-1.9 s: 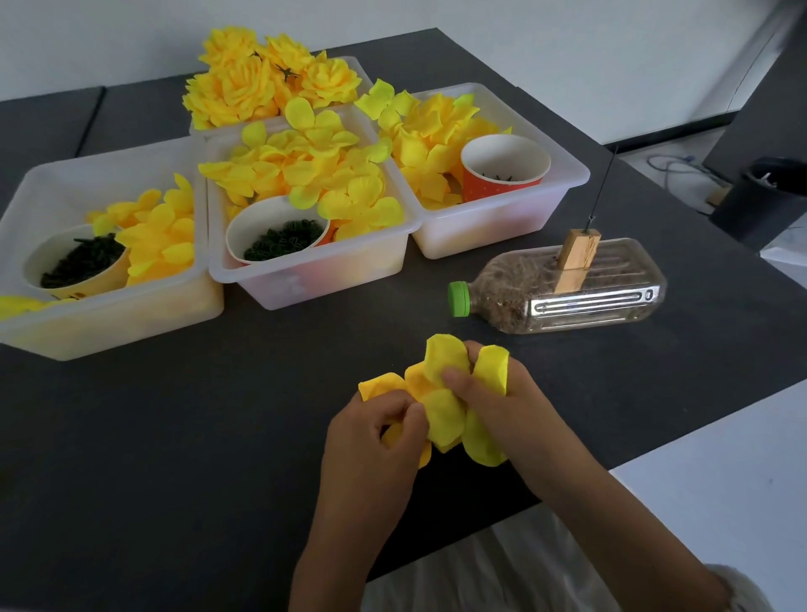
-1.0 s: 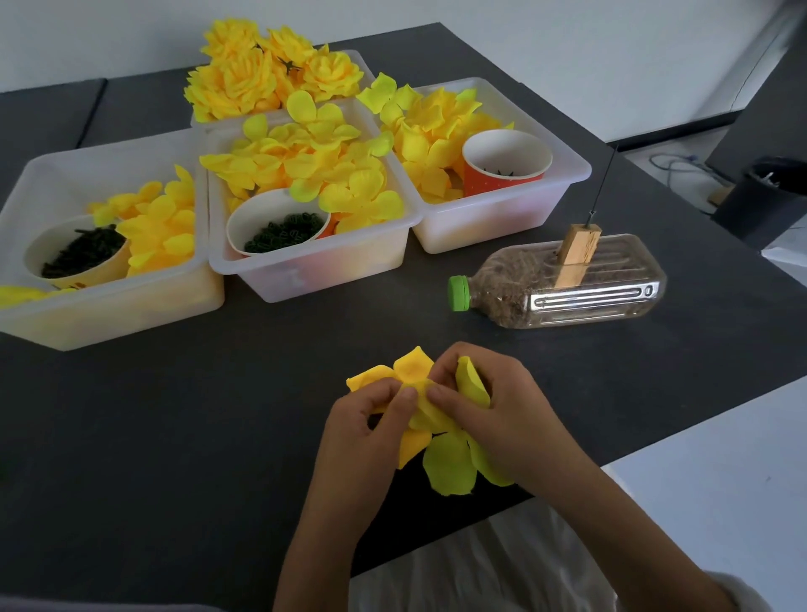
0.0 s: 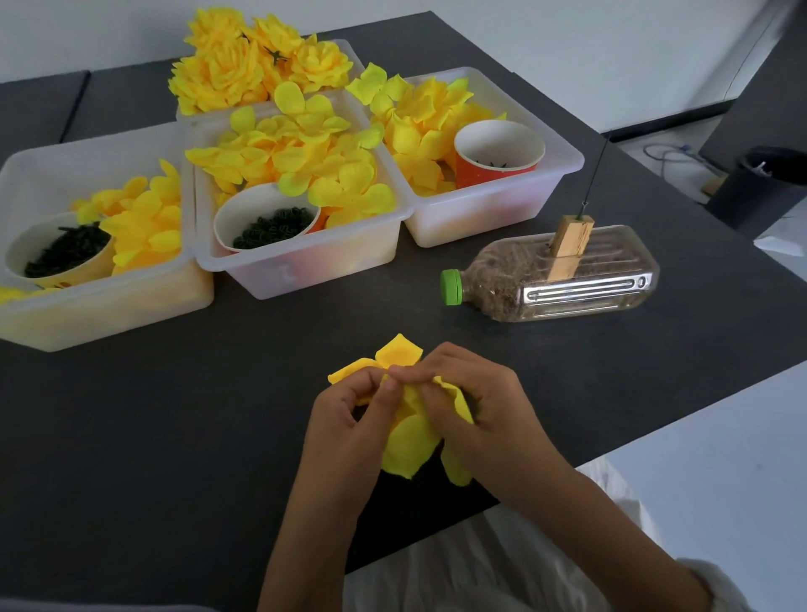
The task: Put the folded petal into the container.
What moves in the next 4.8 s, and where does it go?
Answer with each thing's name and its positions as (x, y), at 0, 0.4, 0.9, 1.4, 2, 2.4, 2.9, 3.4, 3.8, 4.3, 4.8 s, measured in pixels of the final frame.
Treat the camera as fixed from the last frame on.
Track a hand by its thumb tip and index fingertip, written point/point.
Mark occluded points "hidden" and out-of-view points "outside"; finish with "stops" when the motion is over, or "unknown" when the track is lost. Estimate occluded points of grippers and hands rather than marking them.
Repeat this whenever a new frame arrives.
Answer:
stack of orange-yellow fabric petals: (386, 366) (355, 357) (353, 357) (345, 355) (324, 350) (319, 357) (375, 347) (429, 378) (432, 392) (431, 412) (429, 368)
lemon-yellow fabric petal: (426, 423) (420, 384) (423, 384) (417, 380) (422, 216) hidden hidden hidden hidden hidden hidden
left hand: (399, 373)/(426, 383) (359, 352)/(371, 368) (366, 353)/(381, 367) (359, 351)/(372, 363) (324, 344)/(346, 334) (334, 357)/(324, 321) (389, 357)/(372, 308) (443, 376)/(428, 360) (457, 384)/(429, 378) (446, 387)/(429, 386) (433, 357)/(434, 348)
right hand: (418, 382)/(391, 371) (471, 362)/(442, 393) (450, 393)/(450, 407) (476, 342)/(426, 390) (451, 208)/(439, 231) (425, 151)/(441, 149) (371, 370)/(368, 325) (432, 381)/(416, 384) (433, 394)/(420, 400) (436, 402)/(427, 414) (427, 409)/(413, 323)

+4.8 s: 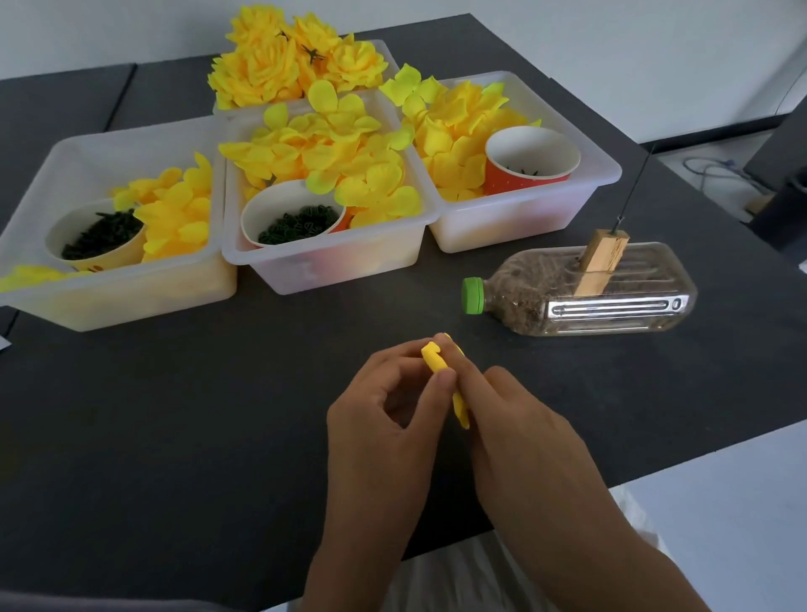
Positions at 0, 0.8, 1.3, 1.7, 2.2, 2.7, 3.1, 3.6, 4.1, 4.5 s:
stack of orange-yellow fabric petals: (445, 379) (425, 412) (429, 423) (436, 418) (426, 400) (454, 407) (467, 427) (468, 428) (468, 432) (471, 434)
left hand: (450, 368)/(452, 358) (378, 374)/(398, 407) (388, 382)/(404, 416) (396, 375)/(411, 409) (391, 370)/(394, 366) (480, 412)/(457, 390) (477, 407)/(472, 396) (481, 409)/(476, 393) (481, 412)/(476, 398) (481, 409)/(486, 403)
right hand: (440, 419)/(432, 331) (448, 382)/(451, 361) (479, 386)/(456, 386) (478, 384)/(457, 386) (454, 421)/(450, 439) (470, 421)/(450, 416) (483, 418)/(470, 432) (486, 417)/(472, 434) (492, 417)/(468, 429) (495, 418)/(473, 428)

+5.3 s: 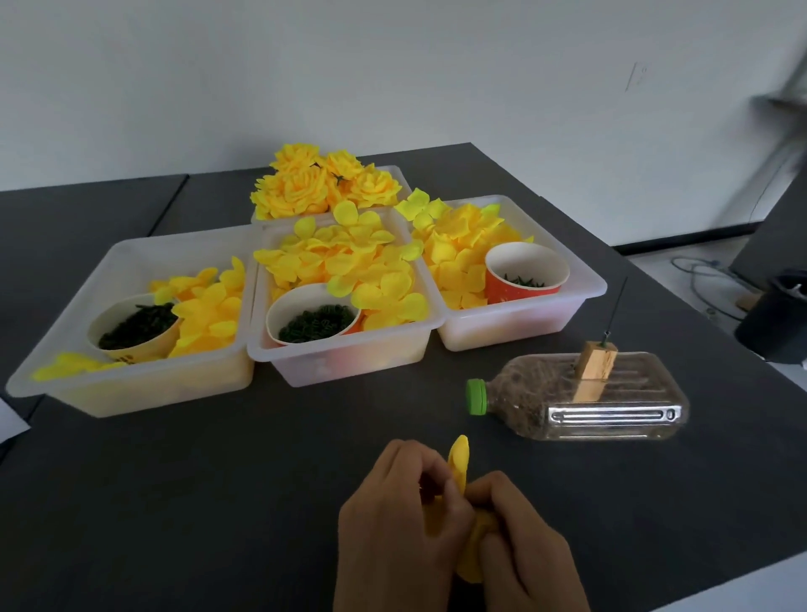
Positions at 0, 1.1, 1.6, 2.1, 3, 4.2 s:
stack of orange-yellow fabric petals: (462, 498) (469, 524) (514, 485) (548, 449) (429, 500) (334, 430)
lemon-yellow fabric petal: hidden (417, 505) (364, 475) (437, 243) (504, 260) (504, 260)
left hand: (462, 483)/(462, 493) (379, 477)/(399, 498) (362, 447)/(352, 432) (396, 234)/(419, 232) (440, 484)/(434, 454) (335, 414)/(331, 405)
right hand: (469, 516)/(451, 519) (433, 497)/(450, 490) (515, 459)/(529, 460) (537, 451)/(546, 416) (446, 525)/(454, 539) (354, 425)/(371, 435)

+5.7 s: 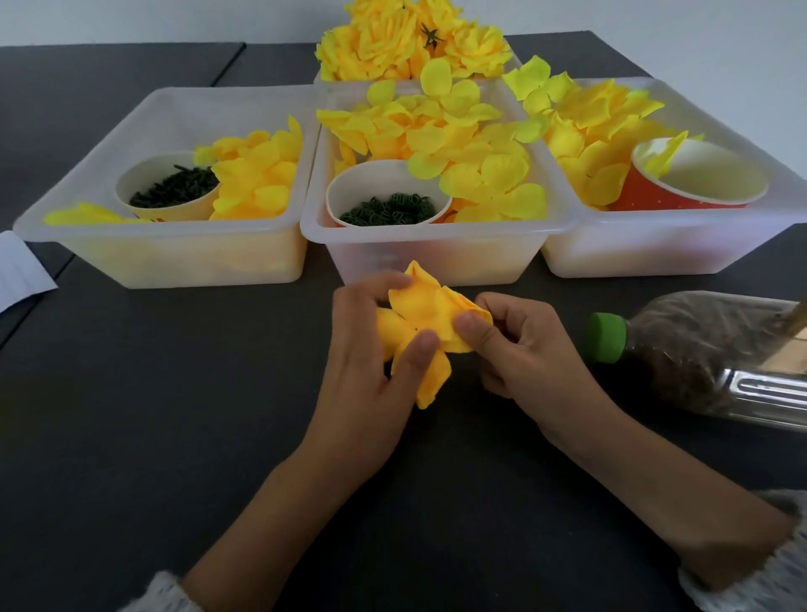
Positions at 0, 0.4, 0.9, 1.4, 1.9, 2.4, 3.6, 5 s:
stack of orange-yellow fabric petals: (425, 328) (438, 346) (432, 356) (442, 360) (443, 358) (424, 352) (383, 333) hidden
lemon-yellow fabric petal: hidden hidden hidden hidden hidden hidden (472, 328) (500, 328)
left hand: (438, 327)/(410, 284) (430, 339)/(433, 331) (446, 330)/(450, 293) (447, 327)/(454, 313) (444, 327)/(444, 311) (408, 315)/(441, 310) (343, 281)/(397, 289) unknown
right hand: (457, 311)/(470, 347) (454, 310)/(449, 352) (431, 338)/(422, 359) (451, 322)/(429, 342) (437, 322)/(436, 346) (439, 307)/(439, 348) (425, 323)/(476, 294) (458, 331)/(484, 287)

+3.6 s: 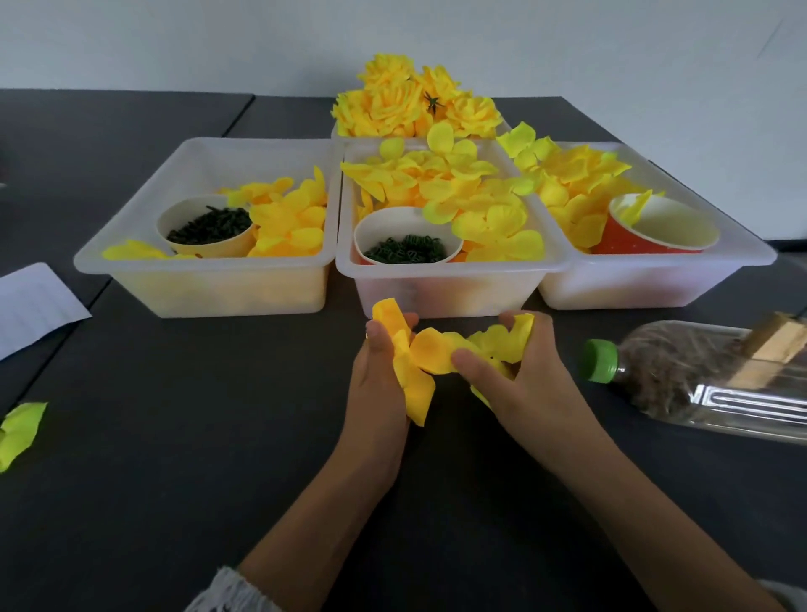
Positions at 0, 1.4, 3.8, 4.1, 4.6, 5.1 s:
stack of orange-yellow fabric petals: (410, 357) hidden hidden hidden (416, 363) (430, 363)
lemon-yellow fabric petal: (494, 351) (512, 352) (511, 294) (612, 167) (614, 215) (614, 215)
right hand: (453, 346)/(490, 323) (474, 355)/(497, 317) (518, 265)/(512, 278) (608, 142)/(638, 149) (423, 404)/(428, 356) (447, 356)/(460, 366)

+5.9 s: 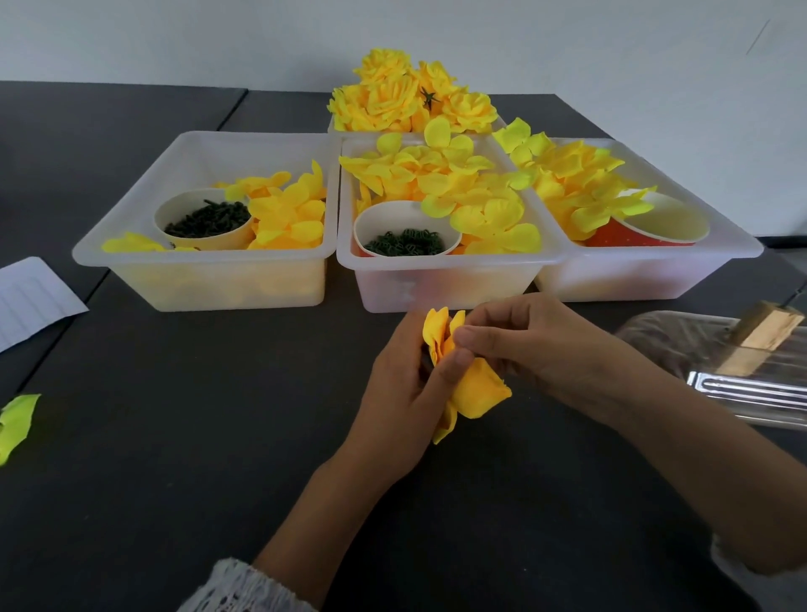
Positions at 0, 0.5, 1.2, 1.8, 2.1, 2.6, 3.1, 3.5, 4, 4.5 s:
stack of orange-yellow fabric petals: (462, 368) (453, 359) (449, 365) (453, 371) (455, 372) (453, 364) (416, 343) (390, 333) (418, 342) (422, 344)
lemon-yellow fabric petal: hidden hidden hidden hidden hidden hidden (482, 346) (597, 284) (603, 187) (603, 187)
left hand: (466, 341)/(465, 333) (453, 330)/(457, 323) (447, 338)/(435, 319) (448, 335)/(467, 343) (457, 344)/(459, 349) (464, 336)/(472, 329) (407, 319)/(426, 316) (367, 308)/(384, 307) (407, 319)/(418, 318) (436, 323)/(430, 307)
right hand: (458, 334)/(449, 350) (460, 329)/(462, 350) (445, 339)/(437, 350) (444, 342)/(455, 365) (448, 348)/(456, 369) (458, 326)/(462, 363) (523, 298)/(521, 340) (634, 234)/(596, 252) (633, 130)/(660, 130) (448, 296)/(464, 330)

